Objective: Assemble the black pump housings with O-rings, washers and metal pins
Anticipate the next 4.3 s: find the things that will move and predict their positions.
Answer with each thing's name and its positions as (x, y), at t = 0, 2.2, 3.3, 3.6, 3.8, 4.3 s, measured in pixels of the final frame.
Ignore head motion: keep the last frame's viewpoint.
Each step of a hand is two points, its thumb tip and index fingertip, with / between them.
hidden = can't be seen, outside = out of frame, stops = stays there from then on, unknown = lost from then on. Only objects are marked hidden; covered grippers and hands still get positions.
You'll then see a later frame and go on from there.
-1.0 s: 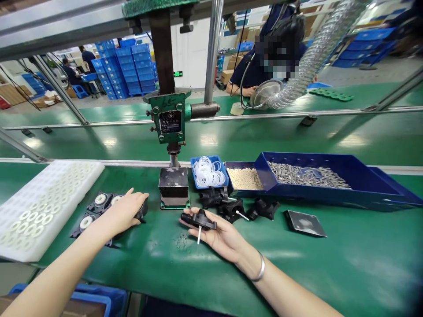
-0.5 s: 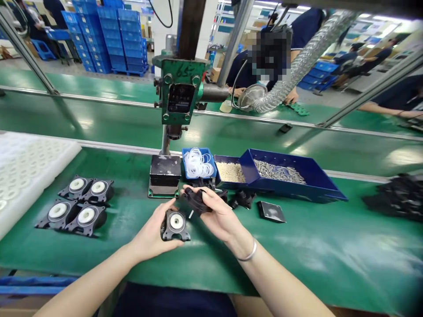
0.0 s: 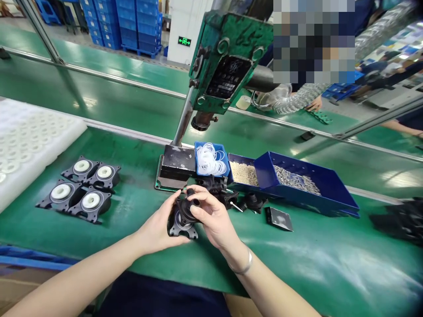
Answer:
black pump housing with white rotor: (181, 225) (180, 159) (236, 235) (241, 232) stops
black pump cover with white shaft: (188, 210) (185, 144) (234, 221) (245, 220) stops
left hand: (188, 240)/(180, 193) (186, 165)/(183, 136) (223, 238)/(229, 209) (280, 183)/(293, 167) (292, 168)/(291, 168) (303, 170)/(295, 166)

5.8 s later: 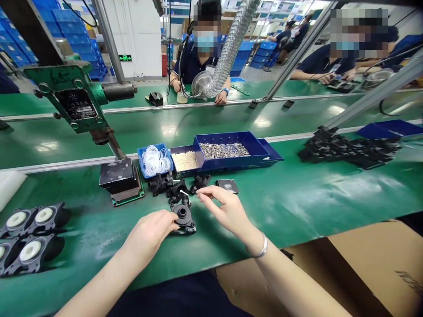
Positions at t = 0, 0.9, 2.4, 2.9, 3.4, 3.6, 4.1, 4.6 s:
left hand: (178, 224)/(178, 222) (179, 226)/(185, 223) (220, 145)/(219, 141) (172, 193)/(170, 191) (166, 204)/(171, 196) (178, 228)/(173, 193) (182, 235)/(176, 195) (182, 234)/(177, 194)
right hand: (202, 196)/(198, 196) (210, 189)/(207, 191) (225, 136)/(222, 138) (224, 170)/(220, 166) (199, 216)/(201, 219) (194, 224)/(195, 227) (204, 226)/(198, 218) (201, 220)/(192, 209)

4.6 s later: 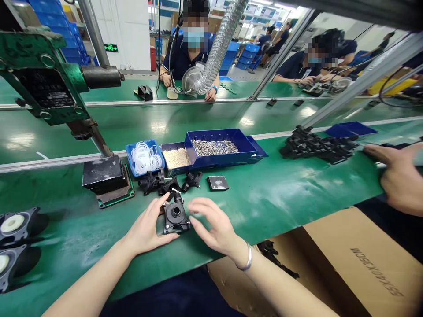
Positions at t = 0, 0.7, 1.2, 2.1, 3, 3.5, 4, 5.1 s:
black pump housing with white rotor: (176, 224) (176, 223) (176, 221) (220, 218) (282, 160) hidden hidden hidden
black pump cover with white shaft: (175, 212) (176, 212) (174, 211) (223, 210) (286, 153) hidden hidden hidden
black pump housing with white rotor: (4, 266) (4, 266) (4, 266) (4, 266) (4, 266) (4, 266) (4, 266) (83, 262)
black pump cover with white shaft: (192, 180) (192, 180) (192, 180) (192, 180) (192, 180) (192, 180) (192, 180) (155, 214)
left hand: (175, 234)/(168, 194) (175, 233)/(169, 194) (174, 230)/(168, 193) (222, 227)/(216, 193) (238, 213)/(237, 184) (235, 219)/(240, 198) unknown
right hand: (194, 219)/(185, 208) (193, 210)/(184, 201) (199, 207)/(196, 193) (234, 218)/(235, 197) (281, 158)/(305, 152) (291, 135)/(281, 136) (222, 185)/(217, 181) (160, 205)/(155, 204)

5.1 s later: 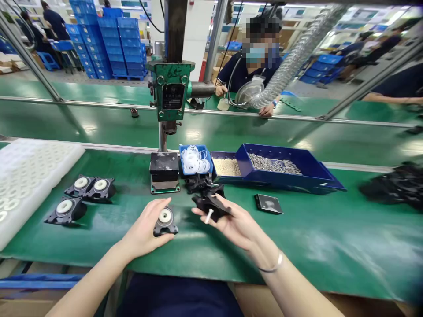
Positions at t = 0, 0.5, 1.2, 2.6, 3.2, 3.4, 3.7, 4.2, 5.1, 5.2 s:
black pump housing with white rotor: (165, 220) (174, 216) (167, 217) (159, 158) (165, 160) (186, 198) (205, 220) (211, 219) (208, 222) (208, 222)
black pump cover with white shaft: (211, 206) (193, 199) (180, 214) (163, 148) (166, 147) (180, 187) (201, 209) (206, 209) (210, 210) (210, 210)
metal press lever with red knob: (215, 37) (215, 37) hidden (239, 92) (251, 91) (226, 45) stops
left hand: (169, 234)/(170, 201) (182, 235)/(169, 193) (182, 236)/(169, 193) (168, 167)/(162, 144) (169, 168)/(163, 144) (180, 202)/(179, 179) (196, 221)/(200, 204) (197, 218)/(205, 205) (238, 175)/(234, 178) (230, 176)/(226, 182)
right hand: (219, 200)/(210, 198) (192, 190)/(190, 193) (177, 220)/(176, 213) (286, 122)/(274, 174) unknown

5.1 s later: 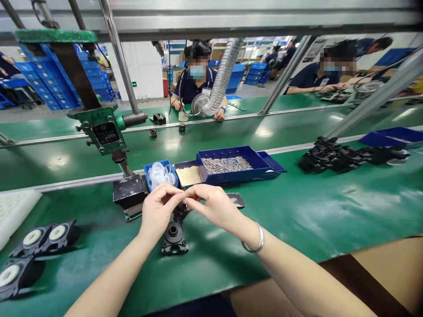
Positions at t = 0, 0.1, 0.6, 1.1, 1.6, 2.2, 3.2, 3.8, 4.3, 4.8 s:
left hand: (183, 193)/(183, 196) (178, 195)/(178, 201) (165, 203)/(165, 206) (165, 218)/(165, 220) (167, 225)/(169, 221) (171, 213)/(174, 214) (161, 242)/(163, 240) (164, 250)/(169, 245) (163, 250)/(169, 244) (163, 248)/(169, 249)
right hand: (183, 198)/(183, 203) (178, 202)/(178, 207) (166, 208)/(165, 212) (184, 219)/(186, 216) (187, 245)/(186, 247) (215, 171)/(212, 171) (215, 158)/(215, 159) (194, 197)/(192, 193) (184, 221)/(183, 225) (200, 224)/(193, 224)

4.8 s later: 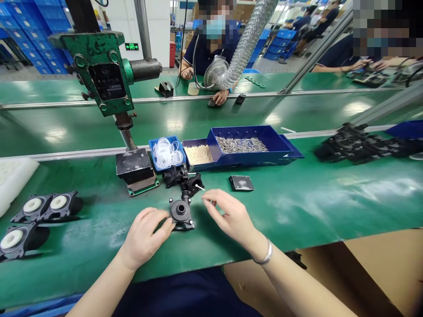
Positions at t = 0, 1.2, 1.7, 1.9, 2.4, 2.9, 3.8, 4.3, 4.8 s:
black pump housing with white rotor: (182, 221) (319, 191) hidden hidden hidden hidden hidden hidden hidden
black pump cover with white shaft: (180, 210) (326, 183) hidden hidden hidden hidden hidden hidden hidden
black pump housing with white rotor: (60, 205) (60, 205) (60, 205) (60, 205) (60, 205) (55, 218) (162, 222) stops
black pump cover with white shaft: (192, 184) (192, 184) (192, 184) (192, 184) (192, 184) (203, 192) (195, 208) (195, 209) (192, 207)
right hand: (209, 203)/(202, 202) (309, 189)/(334, 179) (315, 141)/(327, 141) (311, 146)/(322, 146) (248, 185)/(240, 180) (204, 185)/(205, 185) (202, 186)/(188, 194) (201, 189)/(187, 194) (196, 191)/(186, 192)

